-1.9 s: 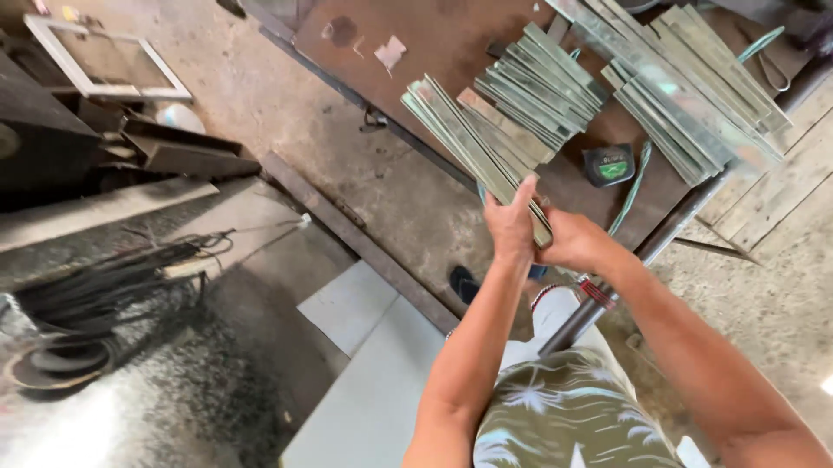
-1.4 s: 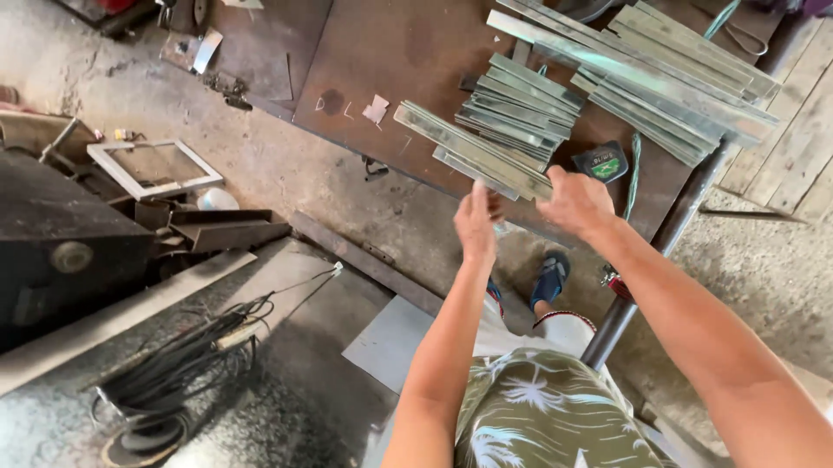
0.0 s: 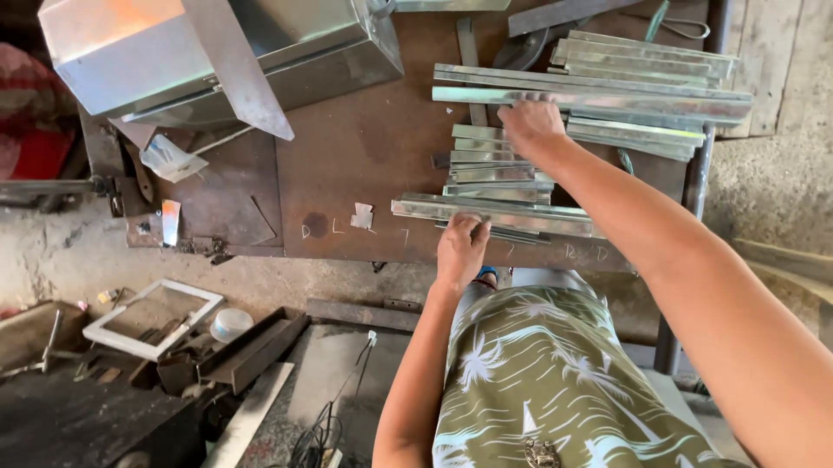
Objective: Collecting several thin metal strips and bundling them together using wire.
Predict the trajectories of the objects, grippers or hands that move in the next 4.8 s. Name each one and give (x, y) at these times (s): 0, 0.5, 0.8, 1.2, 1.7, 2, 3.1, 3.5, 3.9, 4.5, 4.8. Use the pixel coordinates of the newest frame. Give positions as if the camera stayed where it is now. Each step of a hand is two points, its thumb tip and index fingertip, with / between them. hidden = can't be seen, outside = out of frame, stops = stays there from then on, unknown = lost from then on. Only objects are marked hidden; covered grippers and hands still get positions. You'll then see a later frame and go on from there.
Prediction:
green twine: (499, 179) (491, 229) (491, 218) (511, 193) (506, 197) (501, 174) (493, 185) (489, 189) (487, 198) stops
left hand: (487, 224)/(480, 227) (481, 218)/(488, 227) (488, 214)/(490, 225) (493, 213)/(489, 200) (494, 213)/(493, 211) (496, 202)/(489, 204) (493, 210)/(491, 190) (482, 196)/(474, 204) (485, 193)/(477, 195) (483, 184)/(480, 181) (485, 180)/(480, 178)
right hand: (511, 130)/(511, 122) (503, 133)/(504, 127) (499, 146)/(498, 138) (514, 148)/(512, 133) (503, 153)/(512, 147) (503, 165)/(502, 158) (485, 189)/(487, 185) (505, 176)/(494, 178) (498, 190)/(488, 185) (494, 203)/(489, 199) (494, 203)/(491, 202)

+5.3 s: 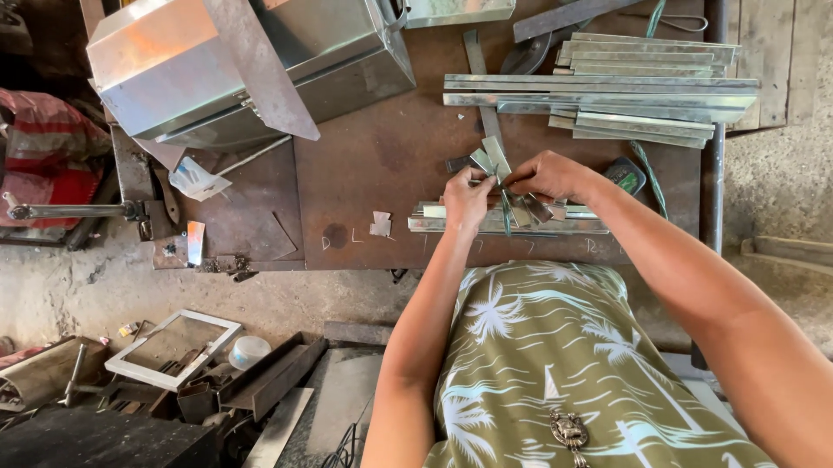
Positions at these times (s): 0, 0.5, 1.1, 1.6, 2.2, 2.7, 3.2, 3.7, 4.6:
bundle of thin metal strips: (509, 208) (507, 206) (508, 214) (506, 212) (507, 213) (510, 222) (511, 221) (511, 225) (505, 226)
green twine: (505, 200) (506, 200) (513, 212) (506, 207) (508, 201) (513, 205) (520, 209) (518, 203) (510, 208)
left hand: (494, 176)/(490, 180) (495, 173)/(493, 180) (482, 200)/(492, 180) (503, 215)/(508, 180) (509, 226)/(500, 212) (513, 245)/(498, 187) (503, 255)/(502, 188) (540, 262)/(511, 188) (504, 248)/(458, 190)
right hand: (515, 191)/(505, 188) (512, 195)/(511, 193) (523, 203)/(520, 199) (516, 206)/(516, 198) (521, 202)/(522, 196) (504, 232)/(509, 235) (531, 199)/(532, 204) (524, 204)/(525, 211) (517, 207)/(518, 214)

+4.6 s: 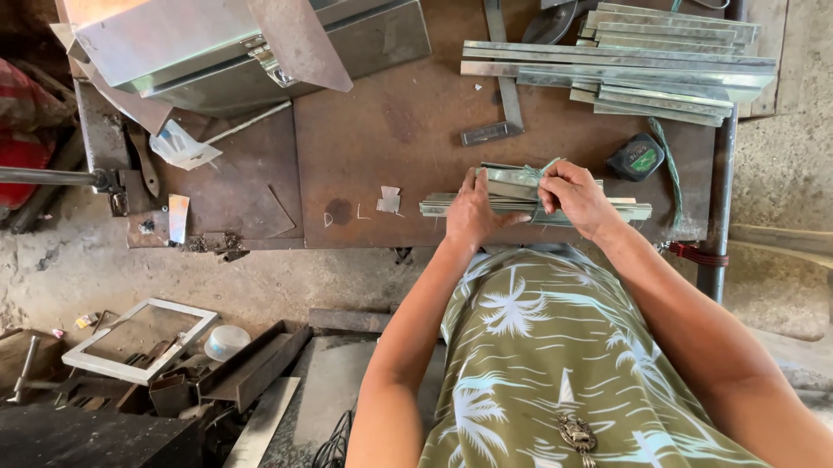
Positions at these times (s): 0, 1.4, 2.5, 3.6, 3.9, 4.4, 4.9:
bundle of thin metal strips: (527, 202) (535, 206) (533, 201) (522, 184) stops
green twine: (536, 182) hidden (542, 163) (523, 178) (527, 163) (523, 145) (531, 155)
left hand: (526, 224)/(478, 164) (532, 205)/(532, 183) (548, 220)/(532, 171) (517, 207)/(503, 176) (528, 214)/(511, 155) (513, 177)/(506, 178) (540, 208)/(513, 159)
right hand: (543, 180)/(544, 188) (547, 180)/(544, 179) (539, 168)/(534, 190) (519, 138)/(529, 157) (539, 125)/(550, 146) (520, 149)/(530, 171) (547, 123)/(558, 143)

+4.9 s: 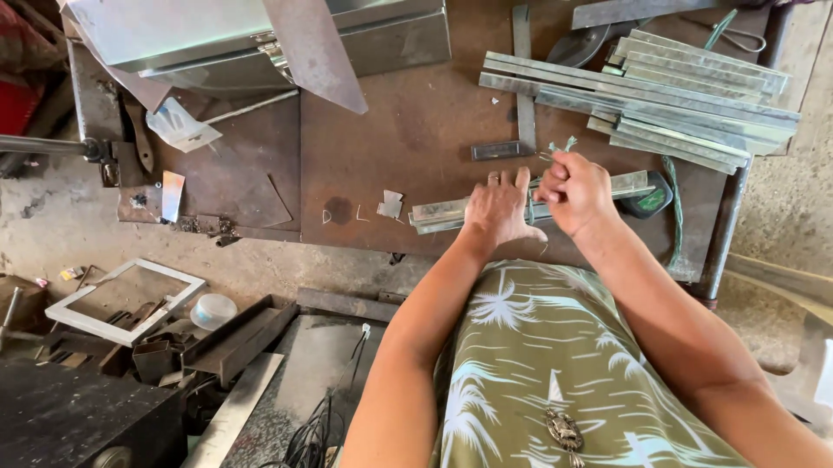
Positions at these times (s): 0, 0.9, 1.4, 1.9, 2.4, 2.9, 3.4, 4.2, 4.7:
green twine: (538, 182) (542, 172) (547, 187) (555, 179) (541, 201) (543, 200) (541, 202) (530, 206) (531, 206)
left hand: (540, 234)/(519, 181) (540, 226)/(518, 181) (530, 214)/(525, 184) (531, 193)/(517, 208) (521, 196)/(512, 203) (524, 200)/(515, 209) stops
right hand: (559, 152)/(567, 175) (544, 178)/(553, 203) (568, 175)/(579, 201) (572, 176)/(583, 205) (583, 188)/(573, 196) (559, 200)/(548, 209) (584, 190)/(564, 186) (553, 207)/(555, 206) (546, 207)/(548, 200)

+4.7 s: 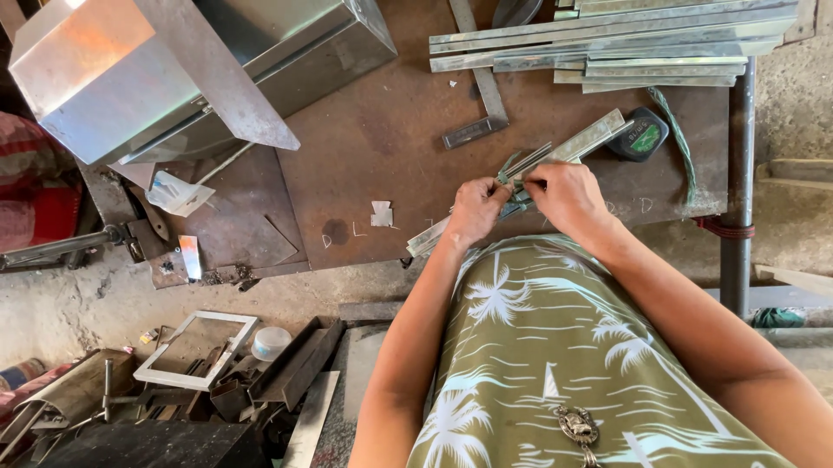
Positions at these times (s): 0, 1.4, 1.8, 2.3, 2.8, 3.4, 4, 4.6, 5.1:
right hand: (528, 185)/(528, 178) (524, 192)/(522, 190) (522, 192)/(521, 194) (524, 188)/(520, 185) (526, 184)/(523, 181) (522, 189)/(519, 191) (524, 192)/(523, 178) (520, 187)/(518, 184) (517, 192)/(516, 184)

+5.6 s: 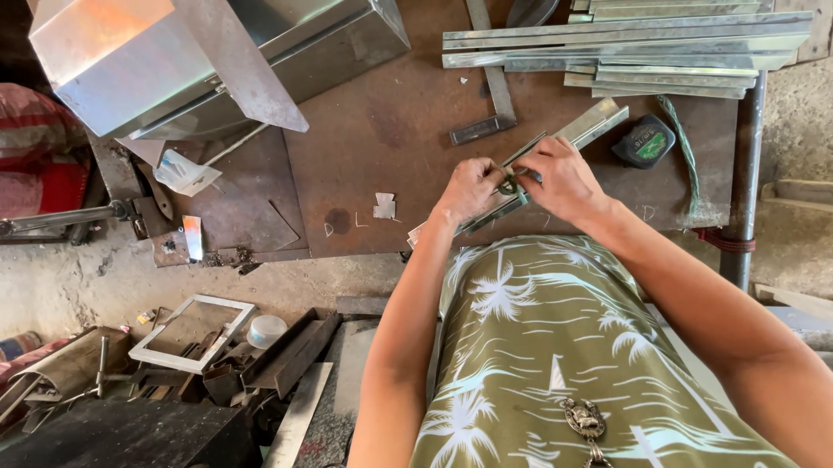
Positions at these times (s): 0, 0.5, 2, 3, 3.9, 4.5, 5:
green twine: (512, 181) (514, 180) (514, 180) (522, 184) (515, 181) (519, 186) (525, 191)
left hand: (500, 177)/(498, 180) (513, 187)/(506, 188) (499, 210)/(496, 203) (530, 210)/(512, 176) (502, 201)/(498, 198) (538, 219)/(530, 216) (517, 221)/(511, 179)
right hand: (521, 182)/(518, 168) (511, 174)/(520, 181) (525, 182)/(532, 184) (529, 186)/(534, 187) (524, 182)/(530, 183) (526, 185)/(532, 185) (530, 188)/(535, 188)

